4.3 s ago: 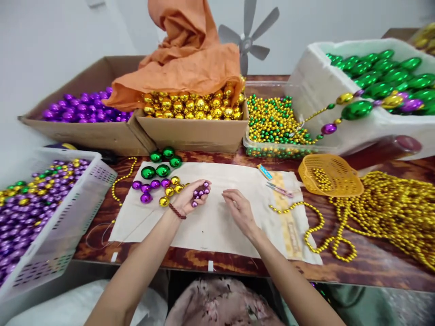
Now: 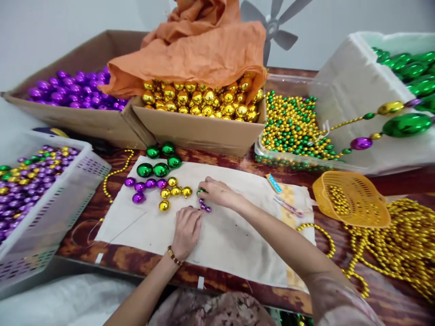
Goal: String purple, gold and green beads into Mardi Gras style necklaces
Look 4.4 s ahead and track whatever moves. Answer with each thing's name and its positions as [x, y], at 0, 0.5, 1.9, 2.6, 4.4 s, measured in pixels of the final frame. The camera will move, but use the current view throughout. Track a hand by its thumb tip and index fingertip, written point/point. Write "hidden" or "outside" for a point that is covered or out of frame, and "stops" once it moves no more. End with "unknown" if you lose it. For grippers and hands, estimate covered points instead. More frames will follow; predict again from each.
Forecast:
left hand: [199, 218]/[204, 213] [196, 215]/[201, 210] [207, 231]/[215, 227] [225, 212]/[229, 207] unknown
right hand: [199, 194]/[197, 192] [231, 191]/[228, 192] [223, 211]/[222, 204] [300, 147]/[297, 143] [264, 135]/[263, 133]

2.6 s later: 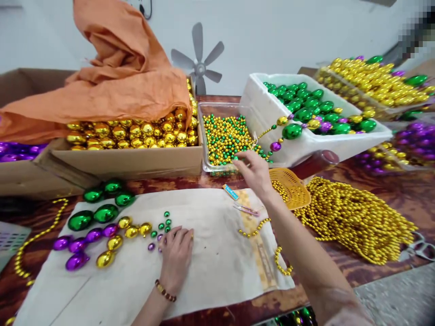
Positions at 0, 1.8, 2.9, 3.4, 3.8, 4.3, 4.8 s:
handful of small gold beads: hidden hidden [225, 151] [207, 196] [176, 242] [179, 251] [178, 252]
right hand: [233, 160]/[232, 157] [213, 152]/[213, 150] [220, 153]/[221, 152] [204, 197]/[202, 193] [179, 242]/[174, 238] [192, 246]/[186, 243] [274, 258]/[270, 254]

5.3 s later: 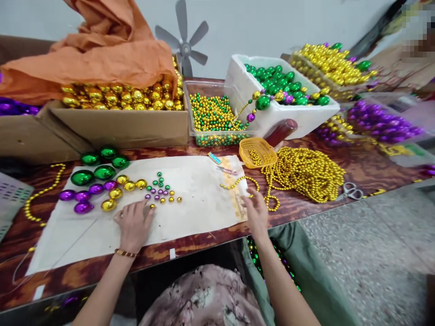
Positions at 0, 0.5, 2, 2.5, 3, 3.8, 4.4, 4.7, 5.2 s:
long gold bead strand: [250, 179] [253, 184] [235, 182] [251, 200] [255, 184] stops
short gold bead strand: [39, 193] [39, 193] [39, 193] [39, 193] [39, 193] [39, 193] [46, 196] [57, 195] [51, 200]
long beading needle with thread: [73, 244] [73, 244] [81, 232] [88, 240] [97, 251] [156, 249] [180, 201] [184, 213] [221, 194]
left hand: [151, 208]/[147, 202] [165, 234]/[164, 224] [67, 239]/[69, 248] unknown
right hand: [244, 197]/[246, 190] [221, 182]/[219, 182] [240, 170]/[239, 174] [252, 170]/[250, 173] [223, 187]/[221, 188] [168, 249]/[164, 256] [182, 219]/[182, 220] [183, 230]/[184, 232] [213, 214]/[213, 210]

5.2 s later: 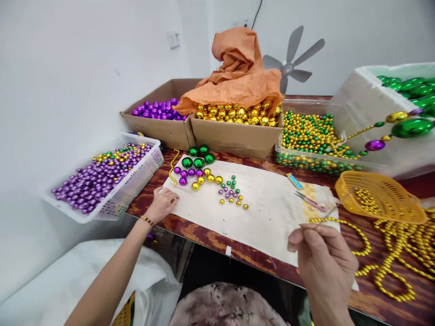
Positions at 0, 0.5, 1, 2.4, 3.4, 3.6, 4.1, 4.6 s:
short gold bead strand: [173, 168] [169, 175] [175, 178] stops
long beading needle with thread: [324, 217] [318, 226] [296, 216] [249, 217] [242, 220] [241, 219] [237, 214] [237, 215]
small green bead: hidden hidden hidden [232, 190] [228, 194] [229, 194] [246, 227] [246, 228]
left hand: [178, 200]/[178, 203] [170, 207]/[171, 208] [204, 194]/[206, 193] [232, 188]/[233, 188] [228, 191]/[228, 192] [229, 192]/[228, 192] [185, 179]/[182, 176] [185, 183]/[179, 177]
right hand: [306, 234]/[306, 230] [332, 241]/[327, 242] [303, 233]/[298, 229] [262, 234]/[257, 238] [253, 235]/[248, 239] [252, 235]/[248, 239] stops

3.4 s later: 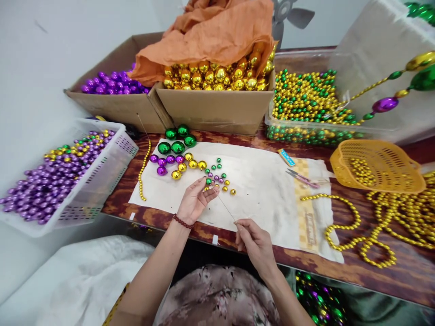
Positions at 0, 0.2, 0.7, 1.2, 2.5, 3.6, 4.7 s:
small green bead: [209, 182] [209, 183] [231, 215] [231, 216] [232, 217] [233, 221] [229, 217]
large purple bead: [162, 171] [162, 171] [162, 171] [158, 170] [198, 182] [211, 180] [213, 182]
left hand: [208, 180]/[208, 180] [209, 181]/[208, 180] [160, 169]/[156, 166] [162, 173]/[154, 167] [203, 187]/[202, 172] [210, 185]/[209, 172] [210, 185]/[210, 171]

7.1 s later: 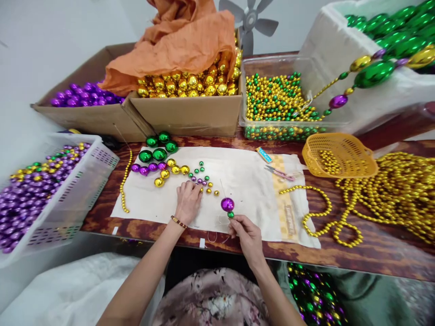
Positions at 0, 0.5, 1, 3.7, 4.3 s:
long beading needle with thread: [224, 192] [207, 203] [205, 204] [313, 189] [247, 180]
small green bead: [230, 215] [220, 223] [221, 224] [126, 211] [126, 211]
large purple bead: [227, 205] [214, 213] [213, 213] [134, 212] [134, 212]
small gold bead: [201, 190] [191, 187] [190, 188] [146, 210] [146, 210]
large green bead: [145, 156] [145, 156] [145, 156] [142, 155] [219, 211]
left hand: [200, 192]/[203, 188] [190, 187]/[193, 182] [189, 187]/[193, 181] [151, 154]/[141, 148] [218, 215]/[217, 194]
right hand: [232, 220]/[230, 222] [223, 229]/[221, 235] [223, 231]/[221, 236] [296, 213]/[295, 202] [231, 202]/[228, 201]

